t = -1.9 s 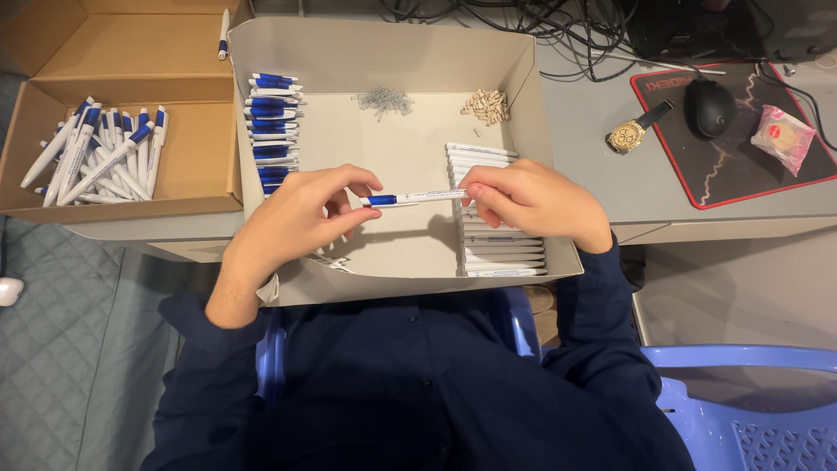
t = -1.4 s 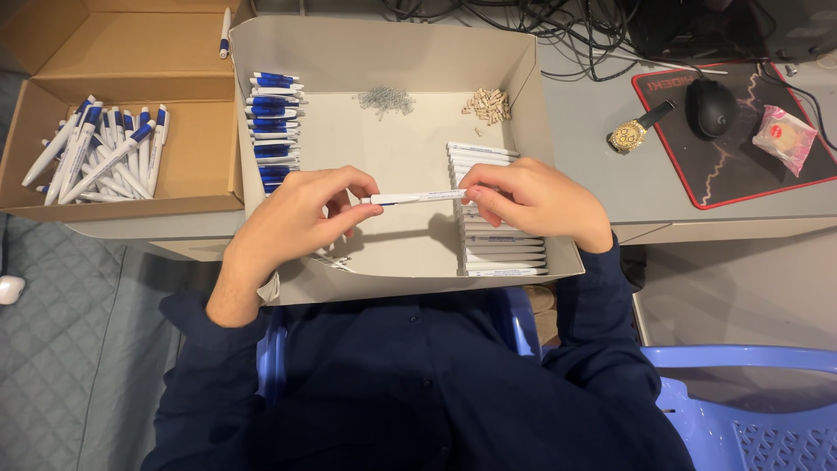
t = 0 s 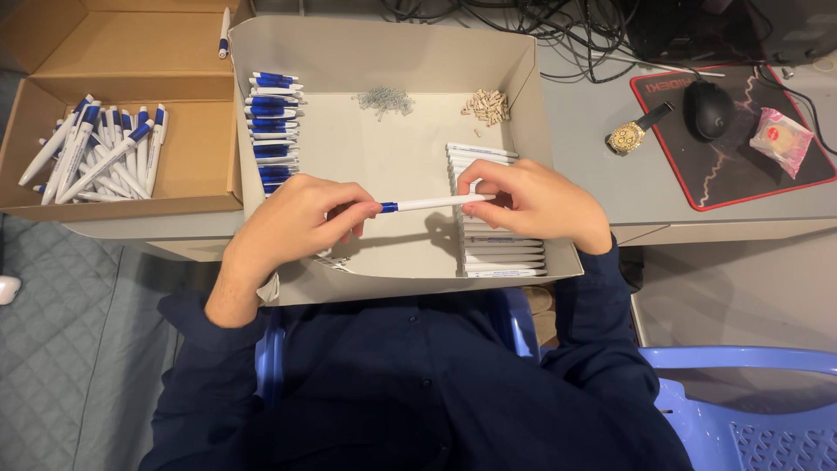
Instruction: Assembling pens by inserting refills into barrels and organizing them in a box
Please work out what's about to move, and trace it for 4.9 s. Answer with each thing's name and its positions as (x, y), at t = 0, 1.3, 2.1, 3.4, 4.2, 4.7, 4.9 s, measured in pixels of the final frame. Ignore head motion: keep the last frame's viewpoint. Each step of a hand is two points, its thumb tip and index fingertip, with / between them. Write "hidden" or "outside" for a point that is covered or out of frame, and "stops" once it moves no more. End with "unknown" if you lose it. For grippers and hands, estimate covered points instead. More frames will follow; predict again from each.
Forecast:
blue pen cap with white clip: (386, 208) (383, 207) (382, 205) (379, 202) (381, 201) (381, 200) (376, 191)
left hand: (370, 205)/(368, 224) (369, 218)/(376, 201) (370, 215)/(381, 199) (371, 216)/(385, 180) (367, 210)/(379, 194) (369, 204)/(380, 199) (367, 195)/(380, 189)
right hand: (474, 206)/(463, 199) (473, 189)/(474, 210) (472, 199)/(465, 203) stops

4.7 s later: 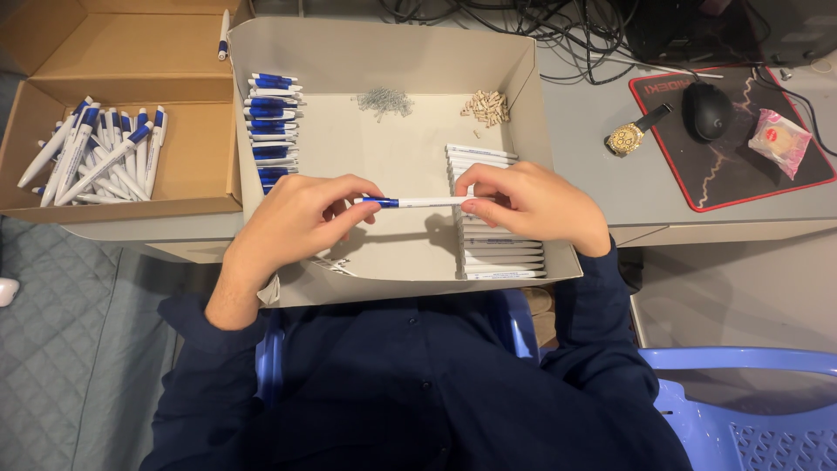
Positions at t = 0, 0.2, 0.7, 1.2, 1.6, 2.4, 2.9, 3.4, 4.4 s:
white pen barrel: (442, 201) (442, 195) (443, 183) (444, 186) (446, 189) (444, 194) (445, 197) stops
blue pen cap with white clip: (381, 201) (375, 193) (350, 157) (310, 79) (432, 8) (447, 50) (454, 68) (301, 107) (288, 90)
left hand: (369, 206)/(379, 200) (366, 196)/(379, 191) (336, 154)/(348, 146) (297, 76)/(311, 81) (414, 4)/(411, 37) (473, 48)/(473, 71) (429, 55)/(425, 59) (261, 89)/(268, 104) (241, 95)/(251, 109)

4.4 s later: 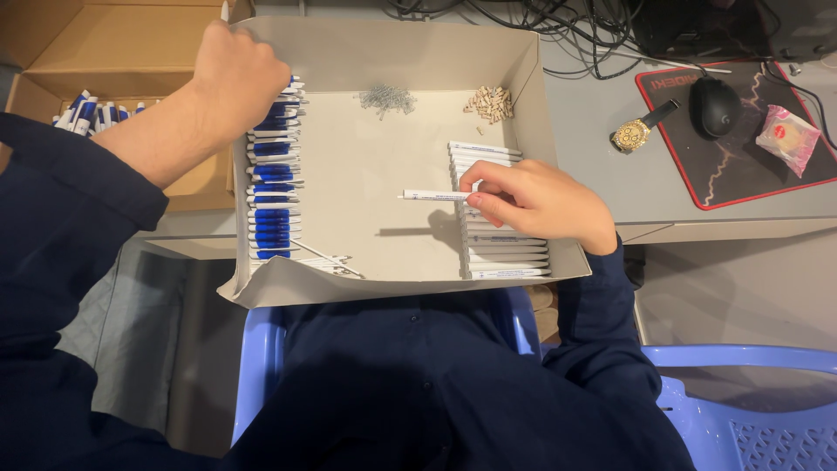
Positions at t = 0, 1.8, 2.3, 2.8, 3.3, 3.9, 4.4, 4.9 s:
white pen barrel: (445, 196) (445, 196) (447, 196) (446, 197) (448, 195) (464, 202) stops
thin white ink refill: hidden hidden hidden hidden hidden hidden (421, 196) (388, 199)

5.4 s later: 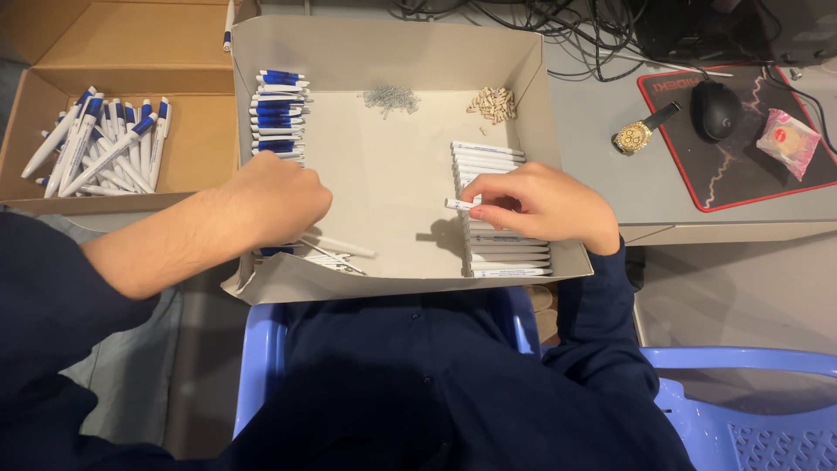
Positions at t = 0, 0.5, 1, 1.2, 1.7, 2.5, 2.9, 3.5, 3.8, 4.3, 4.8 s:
white pen barrel: (466, 205) (466, 206) (466, 206) (466, 205) (466, 205) (466, 205) (466, 205) (468, 207) (482, 206) stops
left hand: (297, 217)/(293, 219) (263, 239)/(276, 235) (284, 236)/(290, 235) (315, 241)/(317, 239) (327, 254)/(319, 254) (322, 261)/(312, 257) (310, 266)/(303, 262) (400, 214)/(400, 207) (440, 224)/(450, 224) (435, 222)/(440, 235) (432, 221)/(437, 232)

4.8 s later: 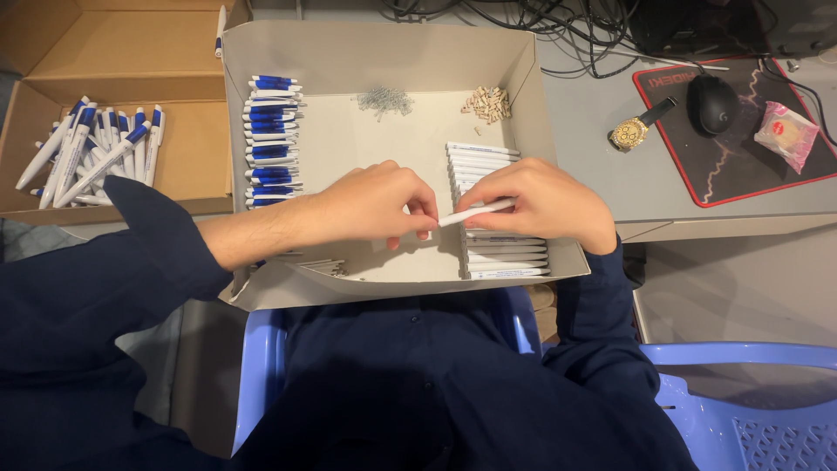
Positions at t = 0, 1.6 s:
left hand: (425, 224)/(430, 235) (373, 104)/(362, 98)

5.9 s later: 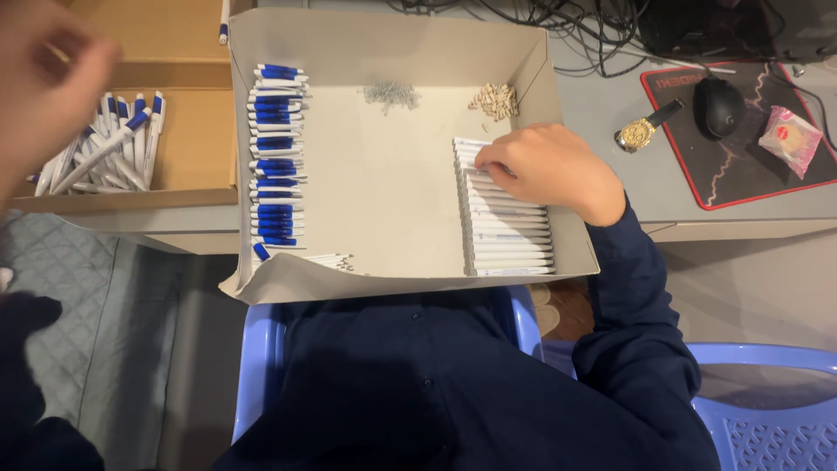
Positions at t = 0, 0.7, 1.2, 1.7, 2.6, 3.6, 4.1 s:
white pen with blue cap: (103, 150) hidden hidden (120, 84) (437, 145) (435, 193) (434, 194)
left hand: (115, 57)/(113, 69) (136, 123)/(110, 106) (148, 128)/(124, 109) (117, 71)/(99, 12) (412, 148)/(377, 137) (366, 219)/(384, 196) (375, 214)/(384, 196)
right hand: (497, 163)/(490, 171) (500, 160)/(489, 170) (498, 161)/(488, 172) (498, 152)/(486, 159) (480, 169)/(467, 169) (483, 186)/(495, 207) (486, 184)/(504, 209)

